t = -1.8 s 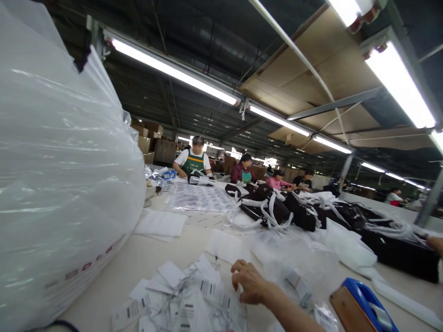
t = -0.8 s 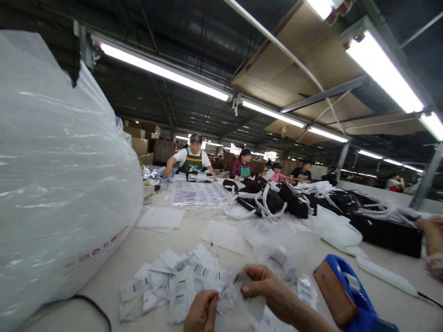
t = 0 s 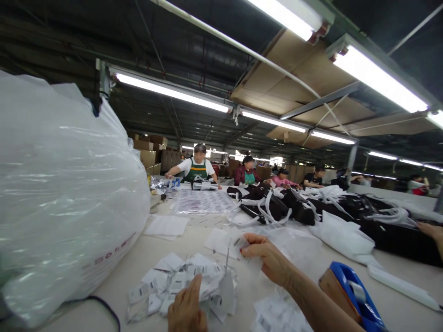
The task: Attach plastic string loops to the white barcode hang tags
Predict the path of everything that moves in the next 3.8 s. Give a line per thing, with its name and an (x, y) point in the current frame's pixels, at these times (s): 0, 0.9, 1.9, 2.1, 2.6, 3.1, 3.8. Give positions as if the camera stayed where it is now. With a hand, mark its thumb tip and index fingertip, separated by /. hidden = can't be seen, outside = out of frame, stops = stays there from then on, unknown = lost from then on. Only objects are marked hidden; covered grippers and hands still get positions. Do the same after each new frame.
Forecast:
white barcode hang tag with string: (248, 254) (261, 262) (262, 290) (266, 289) (271, 302) (280, 318) outside
white barcode hang tag with string: hidden (206, 294) outside outside outside outside outside
left hand: (189, 307)/(199, 277) (222, 300)/(215, 266) (208, 315)/(205, 310) outside outside unknown
right hand: (244, 253)/(238, 245) (258, 264)/(247, 254) (255, 281)/(249, 278) (259, 282)/(254, 282) (268, 301)/(265, 301) (276, 315)/(271, 313) outside

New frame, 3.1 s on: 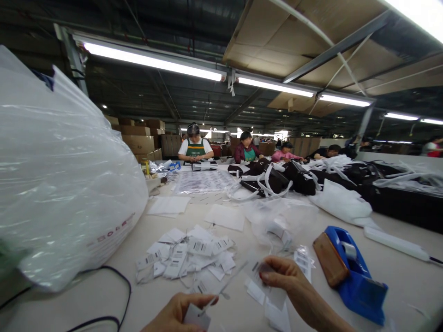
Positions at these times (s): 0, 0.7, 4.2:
white barcode hang tag with string: (267, 280) (266, 306) outside
white barcode hang tag with string: (197, 312) (191, 325) hidden
right hand: (263, 278)/(259, 276) (262, 307)/(255, 298) (219, 297)/(218, 305)

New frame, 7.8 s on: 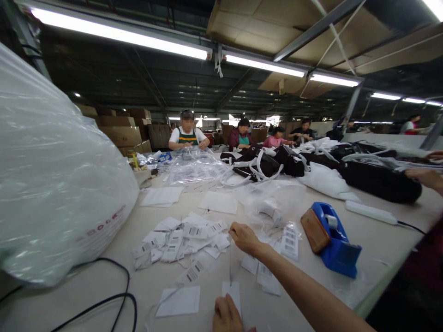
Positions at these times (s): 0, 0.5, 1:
right hand: (228, 233)/(230, 232) (239, 227)/(236, 227) (231, 297)/(229, 303)

